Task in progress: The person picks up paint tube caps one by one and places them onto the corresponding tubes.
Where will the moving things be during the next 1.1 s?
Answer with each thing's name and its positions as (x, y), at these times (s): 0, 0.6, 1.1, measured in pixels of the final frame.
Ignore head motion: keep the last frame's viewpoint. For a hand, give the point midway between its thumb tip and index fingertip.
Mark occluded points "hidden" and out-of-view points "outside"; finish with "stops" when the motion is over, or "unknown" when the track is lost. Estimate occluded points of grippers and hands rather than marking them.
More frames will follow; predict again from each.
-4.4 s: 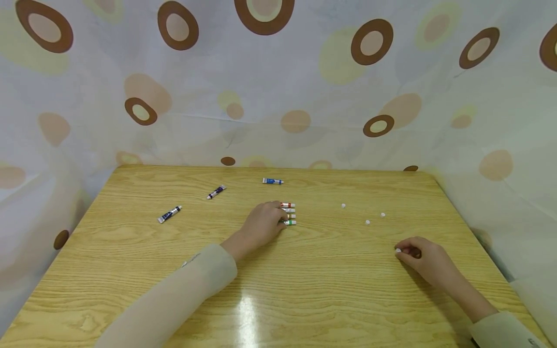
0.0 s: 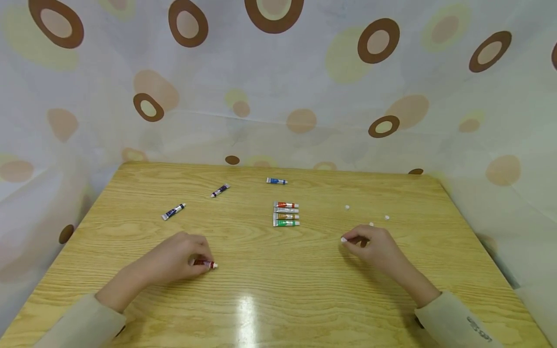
dark red paint tube: (205, 264) (234, 246) (259, 239)
small white cap: (344, 240) (337, 240) (326, 239)
left hand: (222, 264) (249, 248) (270, 242)
right hand: (347, 240) (341, 240) (332, 240)

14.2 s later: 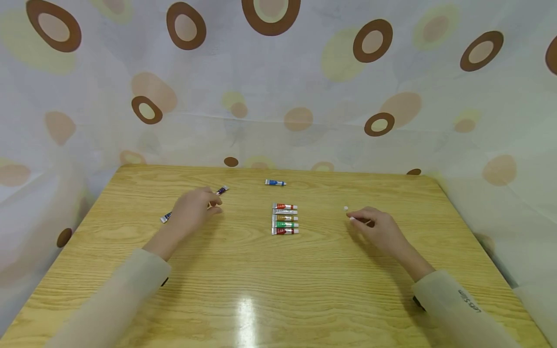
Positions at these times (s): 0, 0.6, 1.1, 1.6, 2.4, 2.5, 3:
navy blue paint tube: (167, 217) (173, 213) (178, 209) (178, 210) (212, 205) (216, 204) (239, 208)
small white cap: hidden (349, 219) (350, 219) (349, 218) (341, 219) (339, 220) (325, 218)

